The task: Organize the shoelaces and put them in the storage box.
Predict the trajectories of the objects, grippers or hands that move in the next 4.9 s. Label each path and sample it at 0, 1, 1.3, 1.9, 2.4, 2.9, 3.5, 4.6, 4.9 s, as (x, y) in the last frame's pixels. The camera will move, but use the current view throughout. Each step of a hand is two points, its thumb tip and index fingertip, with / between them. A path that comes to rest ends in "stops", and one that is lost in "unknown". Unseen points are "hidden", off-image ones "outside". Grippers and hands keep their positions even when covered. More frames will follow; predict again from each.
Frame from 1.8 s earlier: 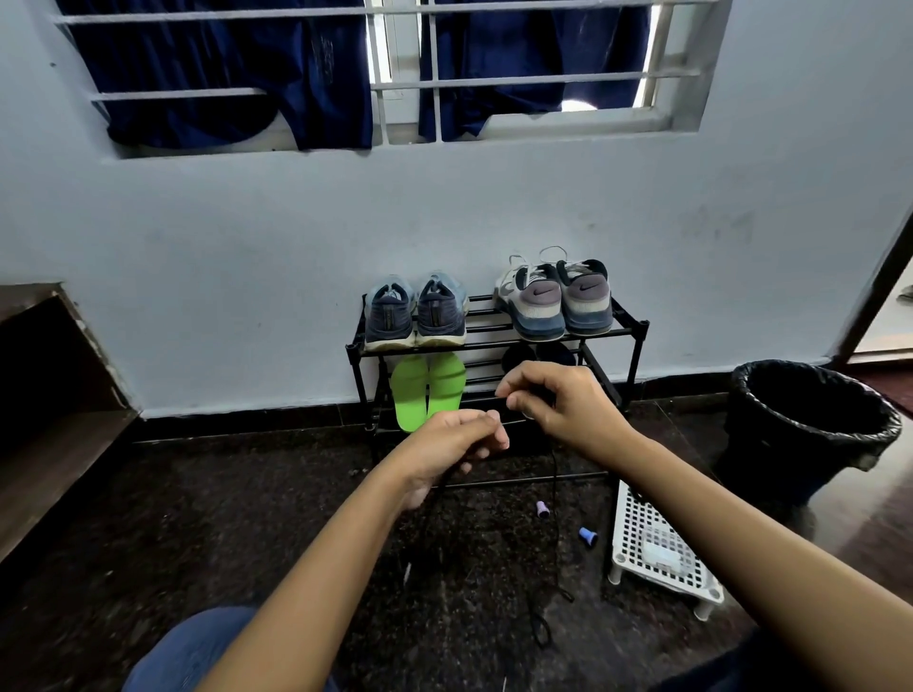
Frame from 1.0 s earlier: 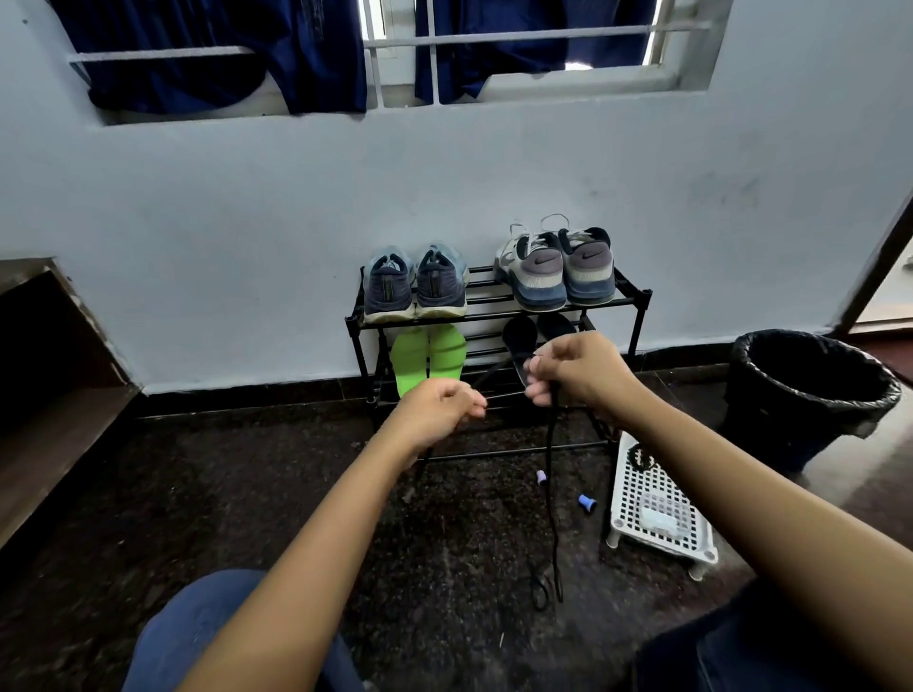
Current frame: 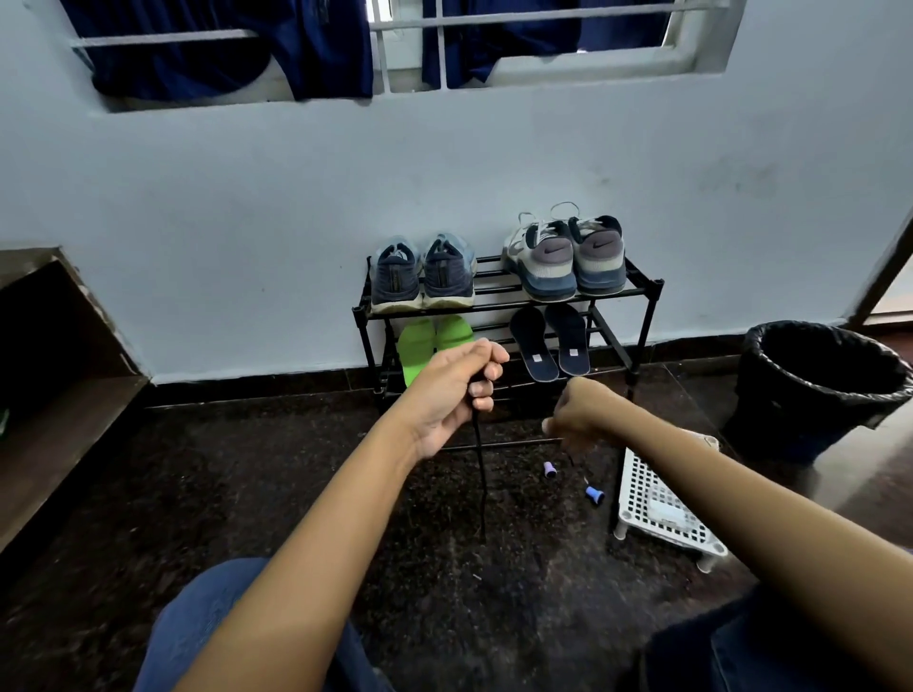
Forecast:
black shoelace: (478, 414) (506, 430) (505, 411) (513, 416) (502, 413) (496, 428) (474, 422) (506, 409) (480, 389)
left hand: (491, 344)/(505, 360) (489, 341)/(501, 359) (478, 340)/(489, 357) (478, 339)/(489, 357) (477, 337)/(488, 354) (474, 332)/(485, 349) (453, 331)/(483, 341) (526, 388)/(551, 418) (493, 349)/(520, 368)
right hand: (551, 430)/(562, 427) (484, 385)/(479, 389) (517, 463)/(514, 460) (544, 482)/(538, 490) (493, 419)/(483, 434) (470, 374)/(455, 381) (461, 434)/(458, 459) (540, 369)/(543, 368) (508, 402)/(487, 371)

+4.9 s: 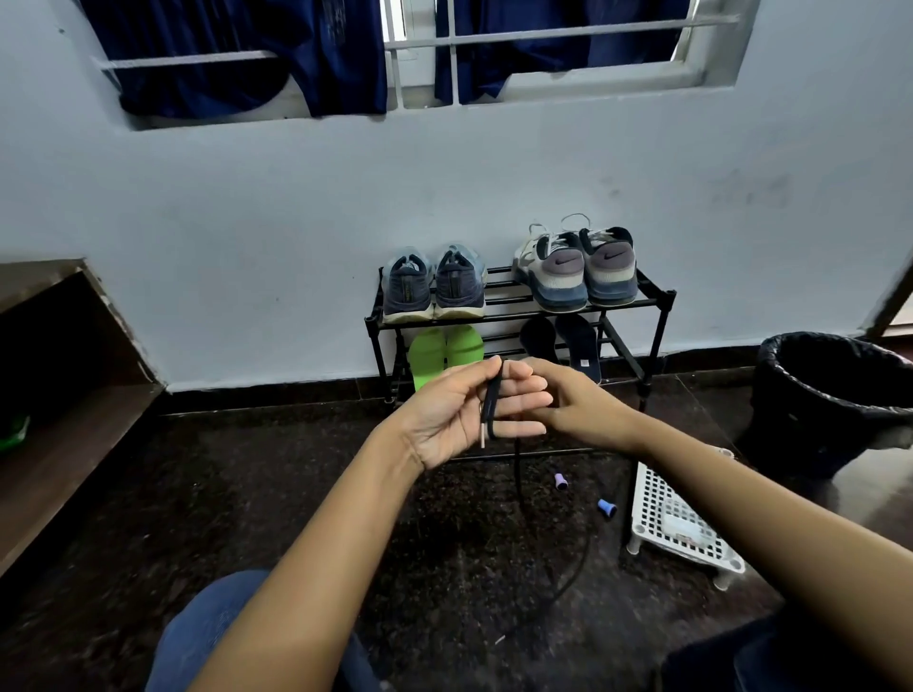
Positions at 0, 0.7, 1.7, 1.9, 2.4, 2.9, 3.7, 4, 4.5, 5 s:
black shoelace: (492, 399) (467, 374) (531, 421) (520, 440) (497, 409) (458, 369) (522, 441) (502, 433) (476, 377) (471, 381)
left hand: (506, 360)/(533, 378) (453, 332)/(487, 331) (543, 396)/(574, 426) (553, 415)/(569, 441) (510, 367)/(540, 392) (441, 322)/(480, 321) (553, 408)/(569, 450) (533, 392)/(555, 428) (478, 334)/(520, 339) (476, 345)/(510, 350)
right hand: (520, 412)/(499, 382) (478, 422)/(465, 444) (620, 259)/(614, 265) (596, 289)/(584, 301) (515, 409)/(500, 411) (475, 429)/(470, 457) (633, 273)/(635, 270) (560, 343)/(568, 358) (489, 428)/(480, 442) (502, 371)/(498, 384)

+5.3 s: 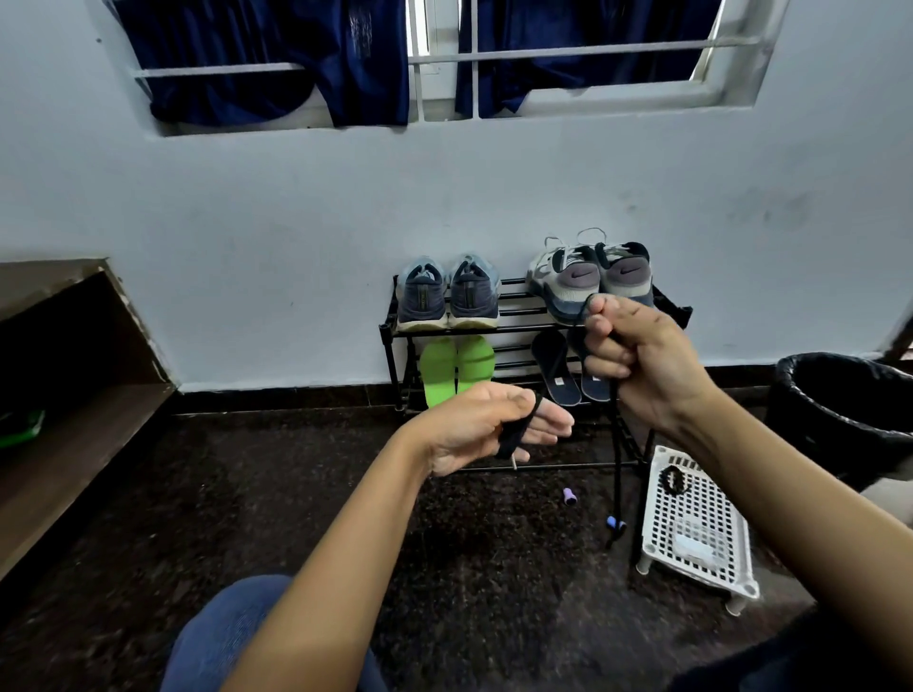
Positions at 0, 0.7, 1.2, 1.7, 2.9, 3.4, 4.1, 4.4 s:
black shoelace: (515, 431) (501, 429) (484, 380) (508, 416) (497, 393) (497, 407) (528, 421) (517, 398)
left hand: (537, 397)/(565, 421) (525, 394)/(551, 420) (484, 348)/(522, 347) (526, 392)/(545, 401) (500, 358)/(543, 369) (506, 379)/(533, 392) (549, 387)/(586, 414) (517, 363)/(563, 375)
right hand: (593, 312)/(593, 308) (557, 437)/(553, 408) (486, 449)/(484, 474) (527, 366)/(524, 382) (497, 435)/(490, 443) (527, 387)/(512, 396) (560, 399)/(550, 404) (519, 441)/(528, 445)

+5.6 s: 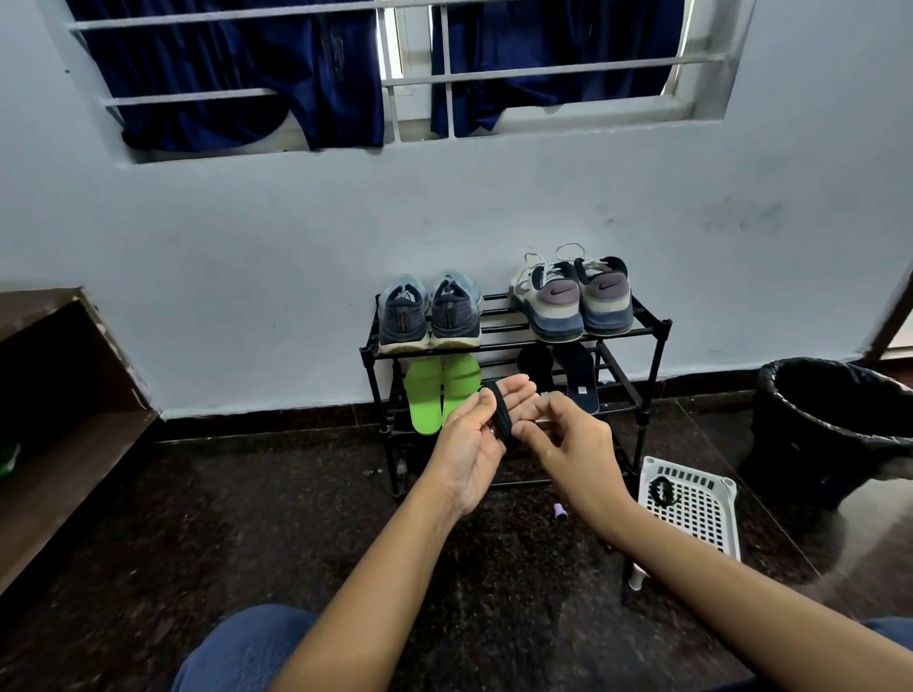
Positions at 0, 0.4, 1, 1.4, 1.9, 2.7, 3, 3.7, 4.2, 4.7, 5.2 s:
black shoelace: (499, 411) (513, 400) (518, 384) (525, 376) (586, 394) (702, 491) (699, 495) (702, 488) stops
small blue plastic cap: (607, 540) (607, 540) (607, 540) (607, 540) (607, 540) (607, 540) (607, 540) (657, 519) (696, 503) (704, 512) (712, 521)
small purple plastic cap: (559, 511) (559, 511) (559, 511) (559, 511) (559, 511) (559, 511) (559, 511) (559, 511) (559, 511) (559, 511) (596, 511)
left hand: (490, 393)/(526, 383) (502, 381)/(536, 370) (516, 376)/(540, 360) (521, 370)/(538, 359) (576, 402)/(591, 404) (606, 501)/(619, 504) (591, 530)/(605, 531) (572, 546)/(587, 546) (576, 552)/(587, 552) (572, 556)/(584, 556) (566, 559)/(581, 556)
right hand: (514, 425)/(522, 423) (530, 404)/(547, 388) (534, 388)/(525, 379) (522, 398)/(533, 402) (585, 417)/(589, 417) (706, 500)/(710, 505) (708, 501)/(710, 508) (597, 535)/(605, 523) (695, 507)/(692, 502) (708, 523)/(710, 506) (559, 519)/(558, 510)

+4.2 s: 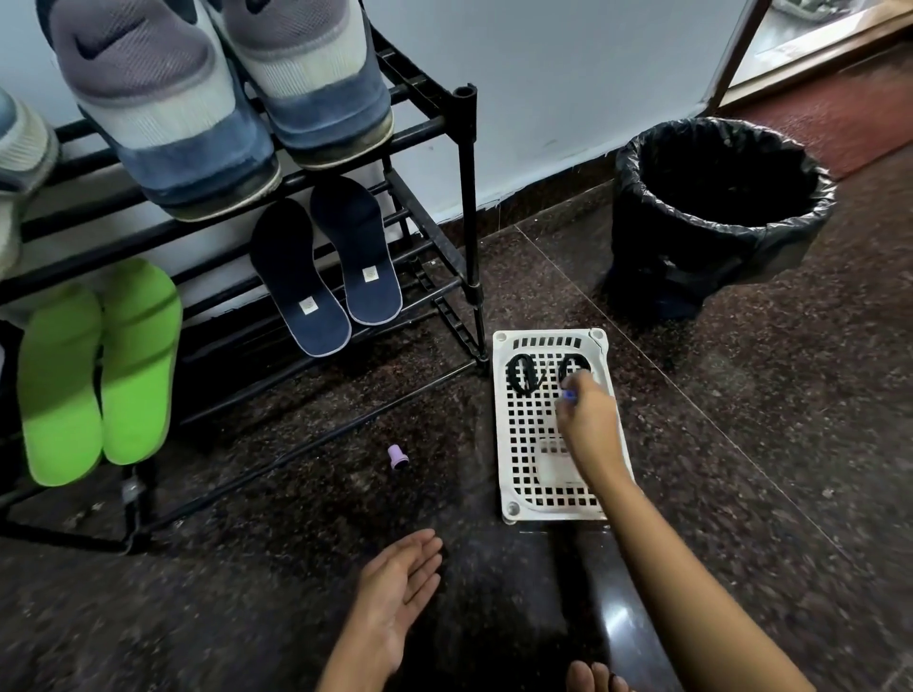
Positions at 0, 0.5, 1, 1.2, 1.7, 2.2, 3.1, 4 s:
black shoelace: (573, 367) (573, 367) (573, 367) (573, 367) (573, 367) (573, 367) (573, 367) (502, 259)
white plastic basket: (555, 425) (555, 425) (555, 425) (555, 425) (555, 425) (555, 425) (562, 415) (515, 293)
small blue plastic cap: (568, 394) (579, 405) (591, 416) (591, 416) (591, 416) (591, 416) (591, 416) (530, 282)
small purple plastic cap: (397, 457) (397, 457) (445, 441) (465, 434) (517, 417) (520, 415) (520, 415) hidden
left hand: (420, 550)/(436, 540) (417, 556)/(432, 550) (409, 559)/(429, 550) (416, 564)/(433, 555) (445, 562)/(459, 555) (509, 548)/(492, 521) (523, 513)/(511, 475) (482, 413)/(463, 383)
right hand: (567, 398)/(563, 392) (584, 410)/(583, 385) (398, 470)/(396, 453) (425, 468)/(416, 448) (521, 419)/(512, 417) (560, 440)/(551, 442) (568, 505)/(583, 492) (529, 351)/(569, 339)

